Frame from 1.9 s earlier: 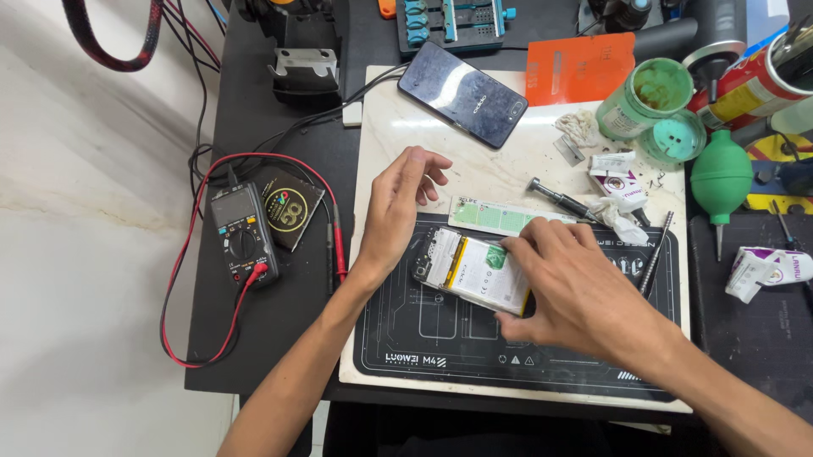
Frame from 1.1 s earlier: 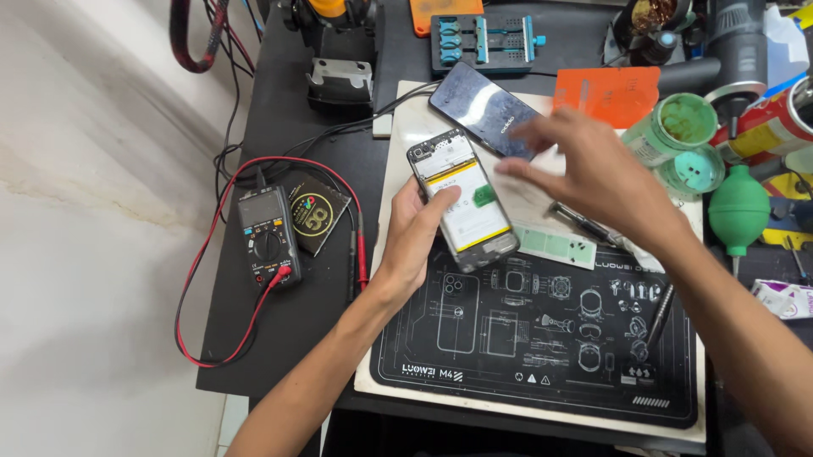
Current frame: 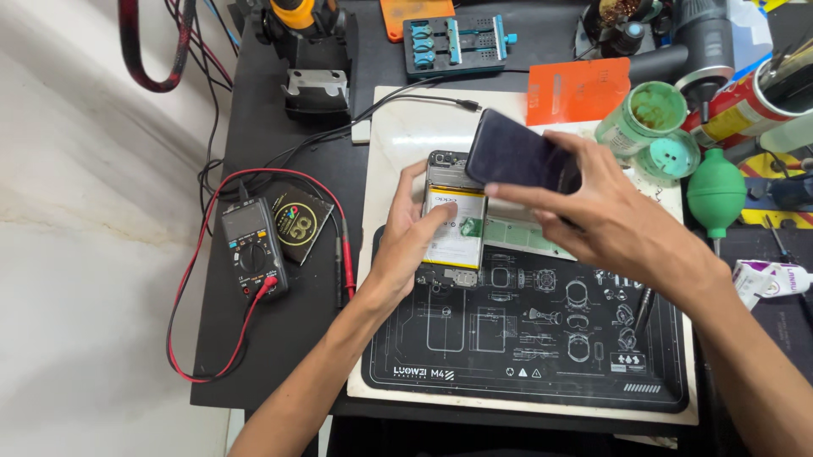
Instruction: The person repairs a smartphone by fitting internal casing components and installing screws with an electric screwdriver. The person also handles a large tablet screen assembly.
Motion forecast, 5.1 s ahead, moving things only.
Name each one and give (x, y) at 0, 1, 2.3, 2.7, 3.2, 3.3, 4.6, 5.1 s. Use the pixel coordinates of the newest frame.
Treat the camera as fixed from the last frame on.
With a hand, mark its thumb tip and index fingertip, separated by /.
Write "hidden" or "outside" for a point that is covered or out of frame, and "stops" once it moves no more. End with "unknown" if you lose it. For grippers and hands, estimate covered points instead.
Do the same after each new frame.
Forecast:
smartphone body with screen and battery: (453, 222) (438, 190) (452, 209) (439, 191) (457, 192) (464, 195) (467, 196) (506, 188)
dark blue phone back cover: (523, 157) (501, 157) (609, 156) (558, 163) (523, 167) (509, 188) (468, 204) (515, 160)
left hand: (455, 206)/(443, 161) (458, 205)/(468, 199) (447, 207)/(458, 177) (403, 179)/(453, 162) (439, 194)/(442, 145) (456, 204)/(442, 144) (462, 207)/(417, 142) (428, 185)/(444, 166)
right hand: (537, 224)/(489, 191) (555, 195)/(566, 180) (709, 143)/(587, 177) (609, 150)/(528, 145) (536, 207)/(534, 150) (512, 233)/(516, 167) (491, 253)/(490, 203) (565, 204)/(546, 200)

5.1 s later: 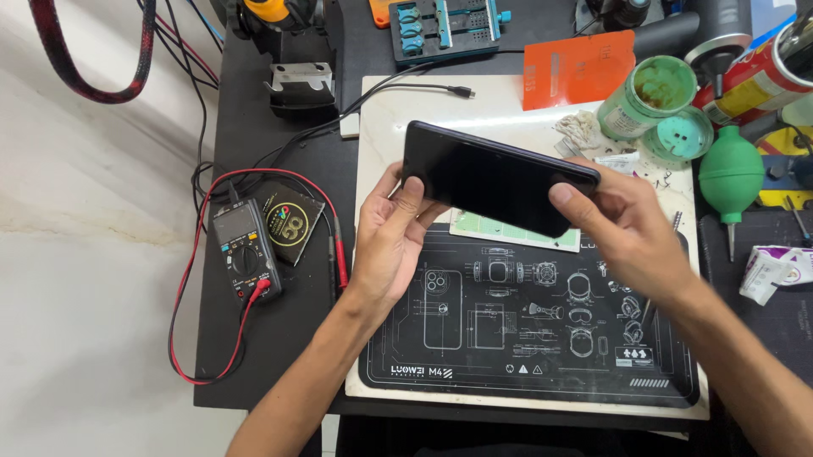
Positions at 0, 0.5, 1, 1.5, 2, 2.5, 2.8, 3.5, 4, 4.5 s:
smartphone body with screen and battery: (495, 180) (517, 248) (490, 242) (481, 249) (497, 266) (494, 264) (493, 264) (523, 233) (504, 234) (500, 251)
dark blue phone back cover: (503, 150) (504, 213) (478, 198) (480, 212) (504, 240) (499, 236) (498, 233) (521, 217) (504, 226) (504, 227)
left hand: (414, 181)/(432, 160) (482, 238)/(494, 221) (458, 223)/(469, 211) (461, 233)/(470, 217) (487, 263)/(495, 236) (484, 256)/(490, 235) (486, 249)/(493, 227) (477, 255)/(479, 243) (478, 246)/(473, 216) (468, 233)/(477, 221)
right hand: (557, 194)/(539, 190) (528, 238)/(517, 192) (543, 189)/(540, 179) (574, 163)/(565, 147) (537, 274)/(518, 226) (529, 247)/(524, 224) (523, 246)/(517, 220) (580, 223)/(588, 171) (543, 241)/(535, 216) (510, 247)/(511, 227)

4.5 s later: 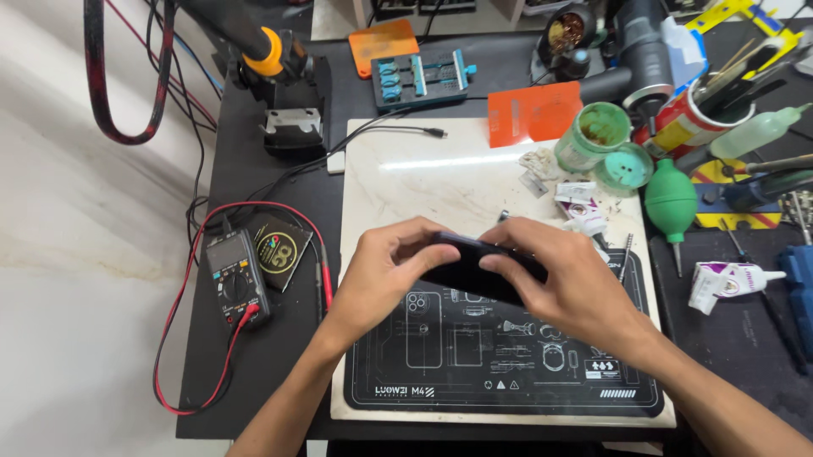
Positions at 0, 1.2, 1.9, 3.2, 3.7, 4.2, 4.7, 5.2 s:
smartphone body with screen and battery: (480, 269) (544, 305) (540, 330) (493, 333) (487, 331) stops
blue electric screwdriver: (800, 273) (800, 273) outside (631, 410) (627, 409) stops
left hand: (451, 253)/(459, 243) (570, 298)/(570, 275) (564, 301)/(577, 267) (524, 307)/(540, 300) (520, 307)/(533, 300) (516, 306)/(530, 297) (512, 302)/(522, 292) (515, 302)/(522, 296)
right hand: (489, 266)/(490, 248) (768, 269)/(805, 283) outside (616, 414)/(619, 365) (612, 415)/(619, 368) stops

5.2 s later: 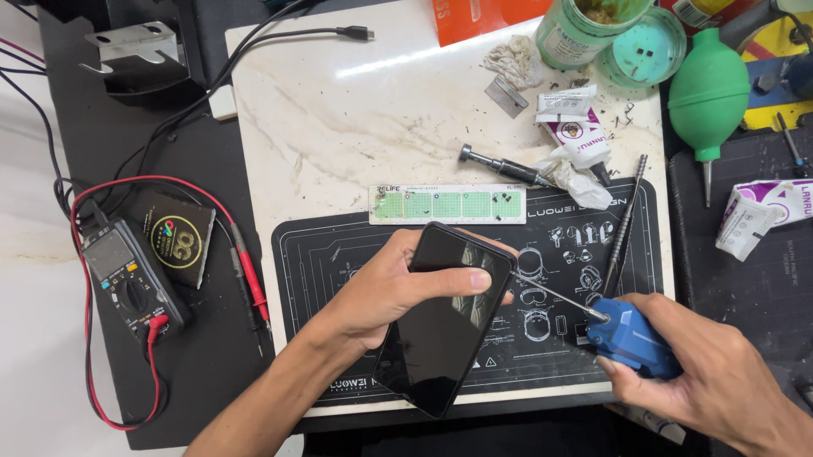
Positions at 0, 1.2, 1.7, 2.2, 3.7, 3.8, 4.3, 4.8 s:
left hand: (482, 284)/(497, 262) (486, 273)/(501, 257) (486, 270)/(503, 254) (485, 268)/(501, 255) stops

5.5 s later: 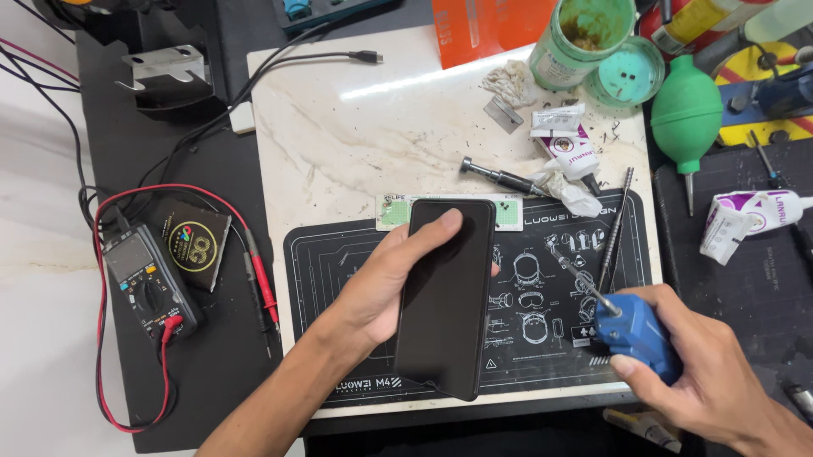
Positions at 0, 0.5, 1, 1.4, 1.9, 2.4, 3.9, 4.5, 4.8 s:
smartphone body with screen and battery: (445, 297) (438, 273) (443, 279) stops
blue electric screwdriver: (638, 334) (642, 303) (625, 302) (624, 304) (626, 302) (621, 308) (616, 321) (613, 326) (612, 328)
left hand: (457, 221)/(481, 240) (442, 219)/(462, 212) (468, 256)/(471, 215) (475, 264)/(479, 224) (474, 272)/(478, 217) (473, 272)/(477, 222) (471, 264)/(474, 219) stops
right hand: (613, 359)/(618, 306) (613, 324)/(627, 265) (605, 330)/(615, 272) (600, 330)/(617, 273) (603, 327)/(619, 272) (600, 335)/(613, 280) (595, 349)/(606, 289) (596, 356)/(602, 292) (596, 356)/(601, 292)

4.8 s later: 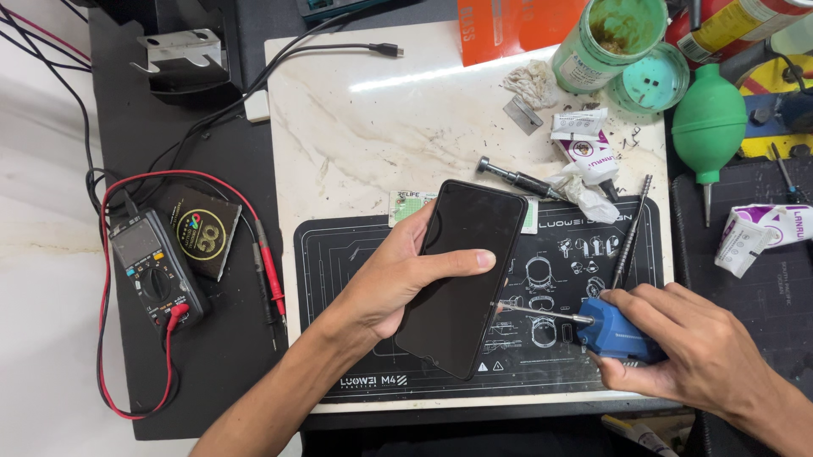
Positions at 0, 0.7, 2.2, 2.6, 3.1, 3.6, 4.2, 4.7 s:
smartphone body with screen and battery: (461, 279) (455, 260) (428, 251) (415, 245) (403, 249) (422, 251) (421, 252) (412, 244)
dark blue phone back cover: hidden hidden (439, 251) (418, 245) (411, 248) (428, 250) (434, 251) (440, 241)
blue electric screwdriver: (620, 331) (614, 310) (557, 280) (563, 281) (524, 286) (513, 289) (514, 292) (522, 266)
left hand: (488, 262)/(488, 217) (470, 234)/(481, 191) (418, 217)/(452, 193) (398, 199)/(438, 193) (386, 179)/(461, 216) (408, 189)/(454, 203) (413, 202)/(453, 183) (430, 210)/(427, 149)
right hand: (602, 359)/(609, 295) (567, 316)/(571, 279) (507, 289)/(517, 253) (508, 298)/(517, 254) (459, 317)/(473, 274) (451, 309)/(466, 263) (449, 315)/(466, 266) (459, 296)/(477, 253)

